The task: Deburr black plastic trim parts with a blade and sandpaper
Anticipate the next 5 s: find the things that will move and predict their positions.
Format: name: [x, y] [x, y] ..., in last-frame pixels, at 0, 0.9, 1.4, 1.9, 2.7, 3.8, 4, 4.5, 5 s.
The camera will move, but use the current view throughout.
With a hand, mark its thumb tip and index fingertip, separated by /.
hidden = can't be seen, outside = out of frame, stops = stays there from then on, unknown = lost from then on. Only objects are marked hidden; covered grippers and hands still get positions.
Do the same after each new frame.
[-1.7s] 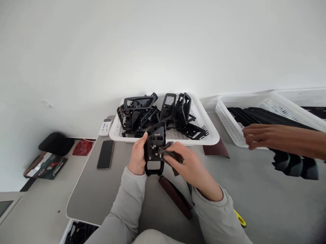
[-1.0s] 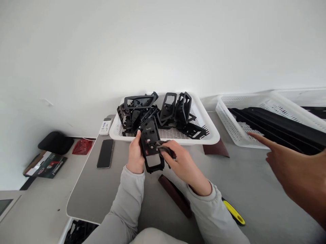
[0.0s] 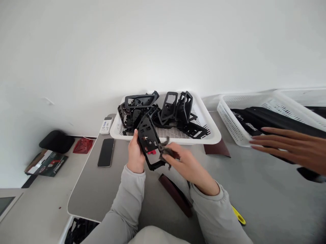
black plastic trim part: [150, 142] [142, 138] [143, 138] [152, 142] [156, 150] [157, 146] [160, 146] [160, 153] [158, 148]
gray sanding cloth: [166, 150] [161, 148] [173, 146] [175, 146] [167, 138] [196, 133] [177, 138] [163, 137] [170, 151]
left hand: [137, 129]/[143, 131] [125, 133]/[132, 130] [125, 132]/[132, 130] [142, 130]/[146, 132] [156, 135]/[156, 140] [161, 142]/[159, 136] [160, 140]/[160, 135] [157, 136]/[157, 143] [154, 134]/[151, 145]
right hand: [167, 152]/[165, 154] [162, 154]/[154, 150] [171, 145]/[166, 142] [170, 147]/[164, 145] [175, 146]/[167, 141] [196, 139]/[191, 136] [179, 142]/[176, 140] [167, 149]/[156, 141] [175, 158]/[163, 154]

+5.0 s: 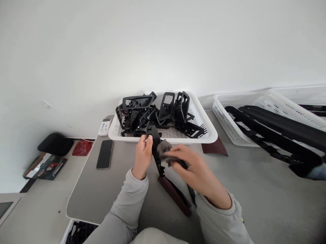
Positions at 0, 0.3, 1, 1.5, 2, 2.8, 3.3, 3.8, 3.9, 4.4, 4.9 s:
black plastic trim part: [156, 149] [154, 147] [153, 150] [149, 149] [146, 141] [145, 143] [155, 152] [141, 182] [141, 184] [145, 197] [144, 198]
gray sanding cloth: [167, 151] [160, 147] [159, 152] [157, 154] [160, 161] hidden hidden [152, 159] stops
black caliper: [192, 193] [192, 193] [192, 193] [192, 193] [192, 193] [192, 193] [183, 171] [181, 167] [180, 166] [167, 211] [173, 210]
left hand: [151, 135]/[148, 146] [149, 135]/[146, 146] [148, 134]/[144, 145] [142, 132]/[141, 141] [130, 131]/[134, 133] [131, 129]/[137, 130] [145, 135]/[150, 137] [137, 164]/[144, 166] [137, 166]/[144, 168] [143, 175]/[146, 179] [146, 177]/[150, 181]
right hand: [172, 158]/[161, 155] [166, 160]/[152, 154] [169, 159]/[155, 154] [169, 159]/[156, 155] [167, 167]/[152, 165] [174, 156]/[172, 157] [183, 173]/[183, 169] unknown

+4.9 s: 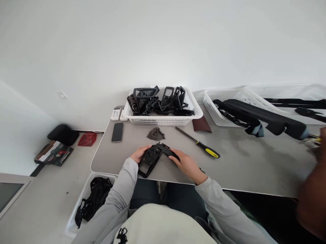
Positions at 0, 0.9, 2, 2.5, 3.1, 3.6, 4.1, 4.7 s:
black caliper: [172, 154] [172, 153] [163, 148] [161, 148] [163, 148] [169, 150] [169, 152] [177, 141]
left hand: [151, 146]/[155, 149] [153, 146]/[154, 149] [142, 143]/[147, 147] [140, 145]/[146, 146] [143, 143]/[147, 147] [153, 147]/[154, 151] [153, 147]/[155, 151] [147, 144]/[149, 146]
right hand: [170, 156]/[167, 150] [170, 155]/[168, 149] [163, 152]/[163, 147] [161, 152]/[162, 148] [162, 151]/[163, 146] [168, 152]/[164, 146] [167, 154]/[164, 147] [174, 145]/[174, 141]

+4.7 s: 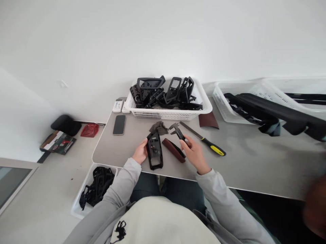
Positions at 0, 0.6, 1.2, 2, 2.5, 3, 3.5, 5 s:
black plastic trim part: [154, 150] [161, 157] [152, 135] [153, 142] [151, 141] [139, 139] [136, 140] [142, 141]
black caliper: [181, 136] [171, 142] [176, 146] [169, 152] [169, 151] [184, 144] [185, 148] [185, 148]
left hand: [150, 138]/[151, 140] [152, 150]/[156, 148] [150, 151]/[147, 146] [155, 150]/[154, 151] [154, 150]/[152, 150] [141, 148]/[139, 147] [139, 148]/[136, 147] [148, 151]/[144, 151]
right hand: [178, 140]/[178, 136] [169, 146]/[169, 142] [174, 152]/[175, 148] [168, 157]/[168, 153] [169, 155]/[170, 152] [181, 142]/[183, 136] [162, 128]/[160, 124] [146, 143]/[145, 141]

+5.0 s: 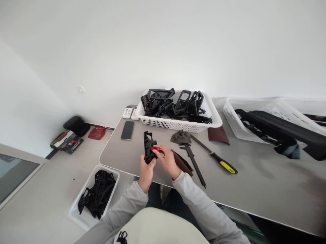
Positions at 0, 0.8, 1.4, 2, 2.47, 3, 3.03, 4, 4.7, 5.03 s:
black plastic trim part: [149, 147] [129, 157] [88, 189] hidden hidden hidden hidden hidden hidden hidden
black caliper: [193, 160] [193, 160] [193, 160] [193, 160] [193, 160] [193, 160] [193, 160] [193, 160] [199, 160] [179, 161]
small red tool: [156, 149] [166, 151] [166, 151] [166, 151] [166, 151] [166, 151] [166, 151] hidden hidden hidden
black plastic trim part: [200, 119] [200, 119] [200, 119] [200, 119] [200, 119] [189, 130] [188, 130] [166, 152] [160, 155] [162, 159]
left hand: [155, 158]/[150, 158] [135, 176]/[136, 173] [98, 185]/[92, 182] [129, 168]/[130, 163] [178, 132]/[182, 127] [185, 116]/[182, 115] [185, 116]/[182, 114] [158, 138]/[171, 142] [156, 143]/[165, 145] [158, 144]/[167, 148]
right hand: [153, 150]/[152, 148] [131, 164]/[130, 156] unknown

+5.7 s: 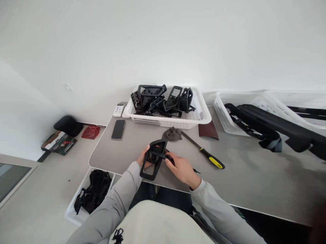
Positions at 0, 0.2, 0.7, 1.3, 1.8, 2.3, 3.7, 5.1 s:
black caliper: [167, 158] [168, 159] [170, 160] [171, 163] [172, 164] [173, 165] [168, 181] [172, 158]
right hand: [166, 159]/[164, 157] [167, 161]/[162, 157] [169, 161]/[168, 157] [171, 164]/[168, 156] [171, 166]/[166, 158] [172, 167]/[168, 159] [167, 182]/[163, 175] [173, 163]/[170, 156]

